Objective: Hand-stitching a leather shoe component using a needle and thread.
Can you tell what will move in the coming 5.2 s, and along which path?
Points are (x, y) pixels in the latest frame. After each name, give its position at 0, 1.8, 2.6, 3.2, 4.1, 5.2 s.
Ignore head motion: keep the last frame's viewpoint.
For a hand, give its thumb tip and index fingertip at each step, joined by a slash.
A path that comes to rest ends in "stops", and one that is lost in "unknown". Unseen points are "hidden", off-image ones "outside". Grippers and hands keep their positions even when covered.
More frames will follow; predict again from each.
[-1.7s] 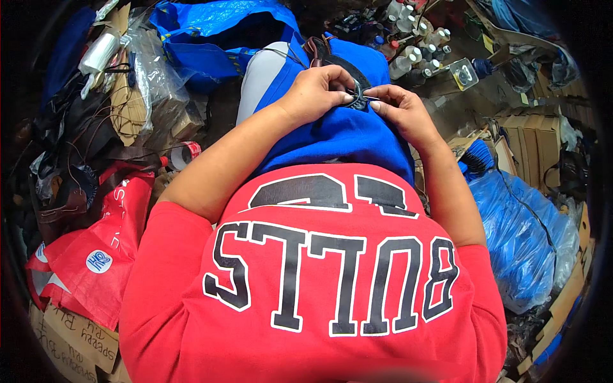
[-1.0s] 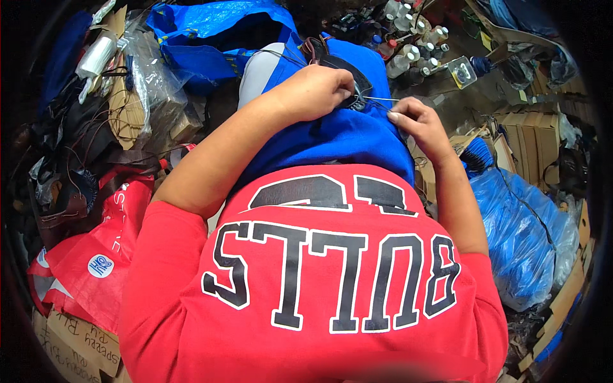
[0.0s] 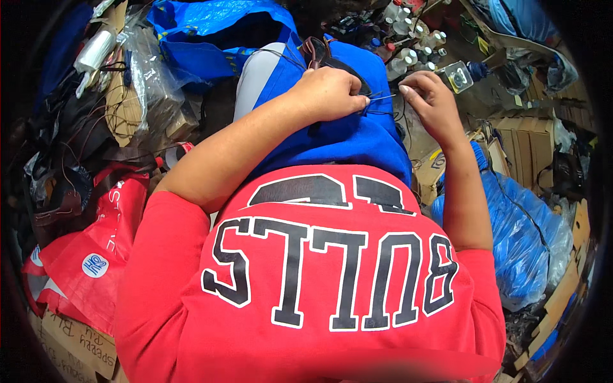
needle with dark thread: (381, 98) hidden (400, 93) (368, 96) (363, 105) (383, 94)
left hand: (366, 105)/(346, 97) (54, 64)/(47, 61) (303, 71)/(306, 57) (358, 99)/(357, 94) (349, 105)/(363, 102) (288, 50)/(283, 49)
right hand: (401, 92)/(403, 90) (504, 171)/(507, 164) (410, 102)/(402, 87) (376, 103)/(373, 98) (380, 113)/(370, 108) (390, 83)/(395, 90)

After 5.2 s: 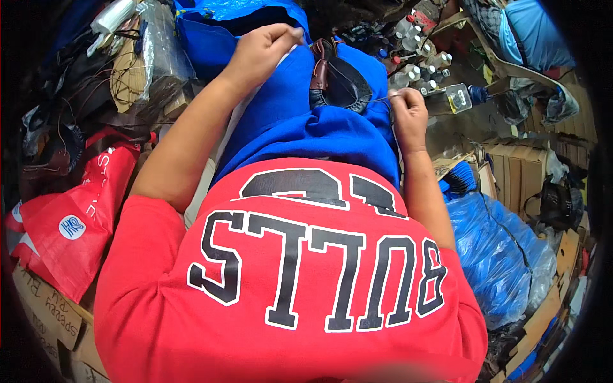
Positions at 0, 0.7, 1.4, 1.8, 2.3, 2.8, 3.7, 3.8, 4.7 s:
needle with dark thread: (383, 99) (379, 105) (376, 111) (377, 114) (377, 101) (373, 105) stops
left hand: (299, 43)/(295, 42) (253, 44)/(266, 21) (370, 97)/(365, 89) (369, 97)/(361, 88) (359, 90)/(366, 91) (359, 91)/(368, 93) (359, 94)/(366, 94) stops
right hand: (391, 90)/(395, 98) (423, 136)/(424, 122) (380, 116)/(394, 124) (386, 126)/(404, 136) (396, 119)/(387, 107) (395, 115)/(384, 107) (387, 115)/(379, 106) (386, 114)/(378, 105) (382, 117)/(371, 106)

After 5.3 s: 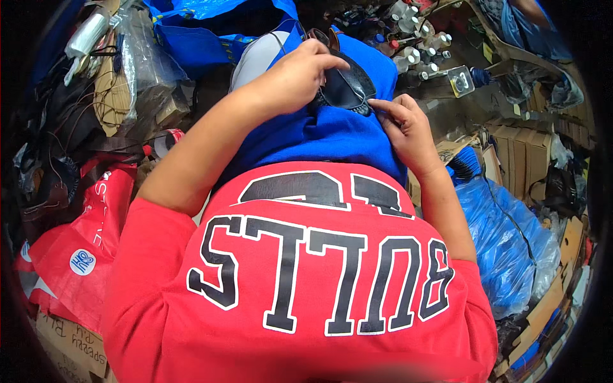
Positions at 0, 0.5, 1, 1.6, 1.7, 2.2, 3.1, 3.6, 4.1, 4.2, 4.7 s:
needle with dark thread: (365, 100) (363, 101) (363, 101) (362, 100) (363, 100) (363, 99) (368, 96) (374, 98) (381, 99) (379, 101) (385, 102)
left hand: (323, 77)/(348, 68) (333, 98)/(336, 94) (331, 96)/(340, 89) (336, 93)/(347, 91) (335, 93)/(348, 92) (342, 95)/(351, 92) (350, 100)/(352, 91) (337, 93)/(336, 87) (349, 94)/(350, 90) stops
right hand: (380, 118)/(372, 105) (379, 122)/(370, 106) (385, 119)/(371, 107) (382, 107)/(368, 100) (382, 107)/(369, 100) (383, 111)/(367, 98) (374, 106)/(368, 93) (388, 102)/(386, 98) (398, 118)/(397, 116) (391, 116)/(390, 112) (409, 85)/(411, 82)

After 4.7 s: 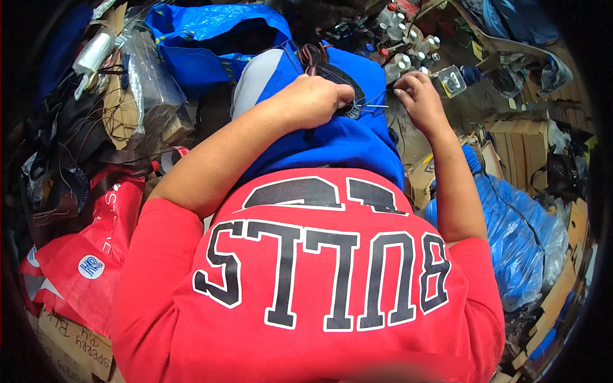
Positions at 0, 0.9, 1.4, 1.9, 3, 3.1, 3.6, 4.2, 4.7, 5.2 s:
needle with dark thread: (376, 106) (392, 102) (367, 115) (384, 101) (359, 102) (359, 102) (358, 108) (350, 108) (407, 98) (368, 109)
left hand: (340, 104)/(343, 100) (217, 70)/(220, 71) (256, 91)/(249, 88) unknown
right hand: (397, 88)/(400, 85) (415, 103)/(411, 103) (383, 120)/(378, 118) (514, 171)/(516, 170) (367, 109)/(362, 101) (365, 110)/(361, 103) (373, 116)/(364, 110) (364, 113)/(359, 108) (517, 123)/(510, 107) (441, 149)/(449, 159)

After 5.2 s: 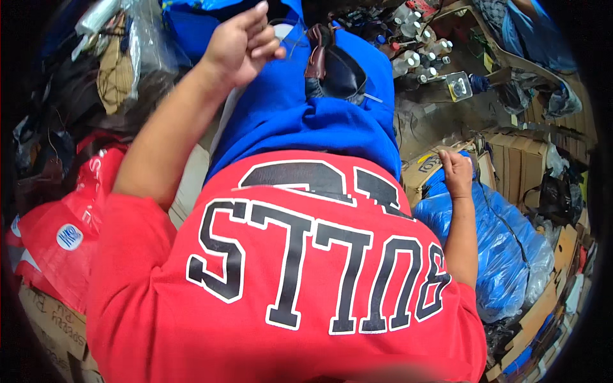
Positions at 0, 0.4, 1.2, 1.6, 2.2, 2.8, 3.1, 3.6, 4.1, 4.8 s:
black and brown leather shoe upper: (335, 70) (335, 70) (336, 69) (334, 68) (340, 55) (338, 63) (339, 70) stops
needle with dark thread: (374, 98) (399, 97) (357, 95) (338, 94) (349, 96) (361, 97) (367, 98) (407, 107) (369, 92) (364, 88)
left hand: outside/(250, 30) (120, 96)/(136, 72) unknown
right hand: (440, 150)/(447, 162) (462, 129)/(456, 122) (348, 86)/(350, 72) (349, 95)/(367, 94) (364, 84)/(370, 99) (371, 86)/(384, 98) (371, 106)/(390, 113) (418, 117)/(416, 117) (388, 105)/(379, 95) (378, 99)/(371, 90)

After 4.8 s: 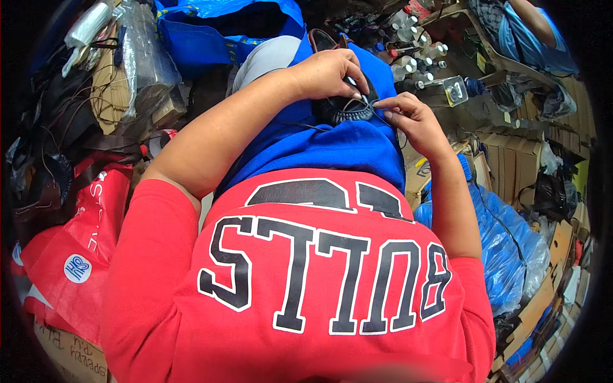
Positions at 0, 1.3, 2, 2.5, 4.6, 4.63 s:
left hand: (354, 100)/(366, 92) (322, 93)/(338, 90) (331, 94)/(345, 93) (346, 97)/(358, 96) (348, 33)/(351, 64) (346, 32)/(345, 62)
right hand: (385, 115)/(377, 106) (380, 128)/(371, 112) (381, 114)/(370, 106) (378, 115)/(368, 103) (440, 100)/(431, 112) (438, 100)/(431, 118)

